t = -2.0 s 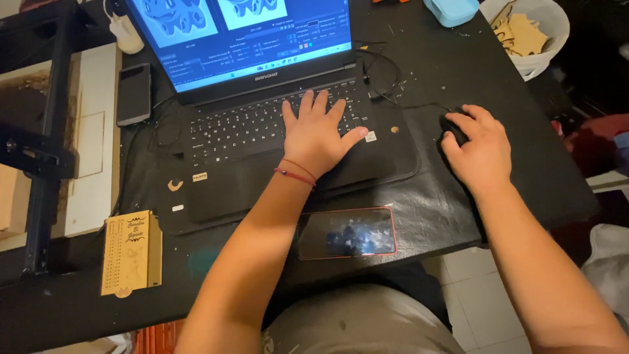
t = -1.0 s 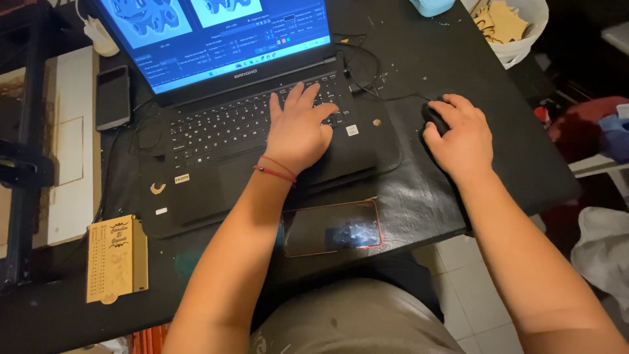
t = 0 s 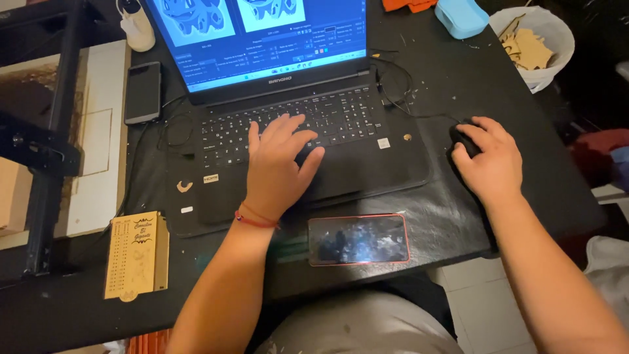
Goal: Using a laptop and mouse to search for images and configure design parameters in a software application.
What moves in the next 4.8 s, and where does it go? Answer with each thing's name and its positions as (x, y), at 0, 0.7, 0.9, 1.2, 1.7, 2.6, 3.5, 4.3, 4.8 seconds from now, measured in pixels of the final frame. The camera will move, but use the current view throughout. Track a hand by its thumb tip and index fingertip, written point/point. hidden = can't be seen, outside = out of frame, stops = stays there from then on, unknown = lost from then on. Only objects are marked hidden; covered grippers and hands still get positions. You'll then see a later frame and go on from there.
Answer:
left hand: (318, 148)/(313, 142) (321, 157)/(322, 155) (321, 155)/(320, 152) (322, 155)/(321, 152) (323, 158)/(321, 154) (324, 160)/(324, 156) stops
right hand: (461, 146)/(459, 129) (460, 145)/(459, 127) (460, 145)/(460, 127) (461, 145)/(461, 126) (460, 146)/(458, 126) (457, 146)/(457, 130) (455, 147)/(457, 126) (457, 146)/(457, 129) (456, 148)/(462, 117)

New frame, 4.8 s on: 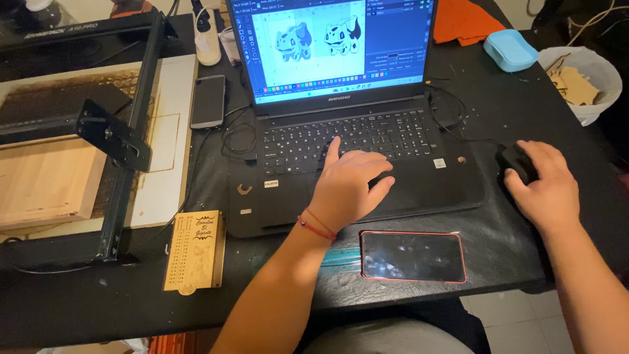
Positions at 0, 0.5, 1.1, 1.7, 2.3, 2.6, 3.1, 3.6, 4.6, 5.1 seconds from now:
right hand: (511, 175)/(519, 145) (512, 173)/(513, 156) (512, 173)/(513, 155) (519, 171)/(520, 155) (517, 173)/(519, 156) stops

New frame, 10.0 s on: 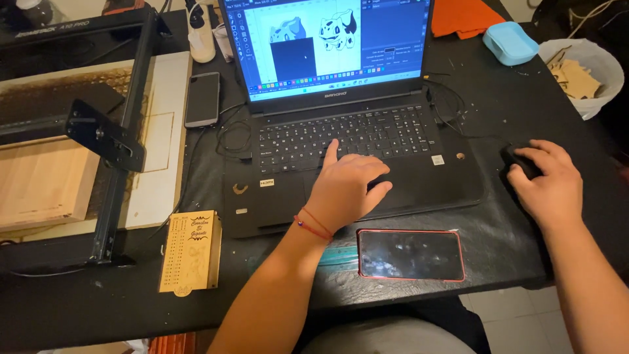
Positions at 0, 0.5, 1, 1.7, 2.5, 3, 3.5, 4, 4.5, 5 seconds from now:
left hand: (387, 184)/(384, 178) (396, 166)/(381, 132) (413, 134)/(389, 112) (491, 348)/(514, 342) (474, 353)/(479, 352) (475, 345)/(471, 346) stops

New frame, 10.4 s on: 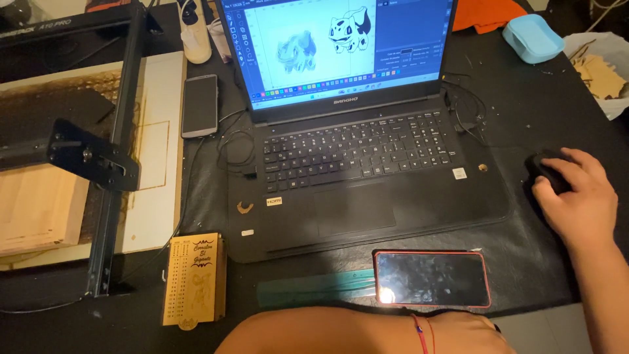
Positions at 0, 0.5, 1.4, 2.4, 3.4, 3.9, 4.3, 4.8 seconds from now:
left hand: outside outside outside outside (441, 204)/(423, 165) (450, 209)/(430, 172) (458, 205)/(426, 182) (458, 208)/(427, 184)
right hand: (541, 181)/(545, 163) (540, 181)/(543, 163) (541, 183)/(545, 159) (545, 187)/(547, 164) (554, 184)/(555, 164) stops

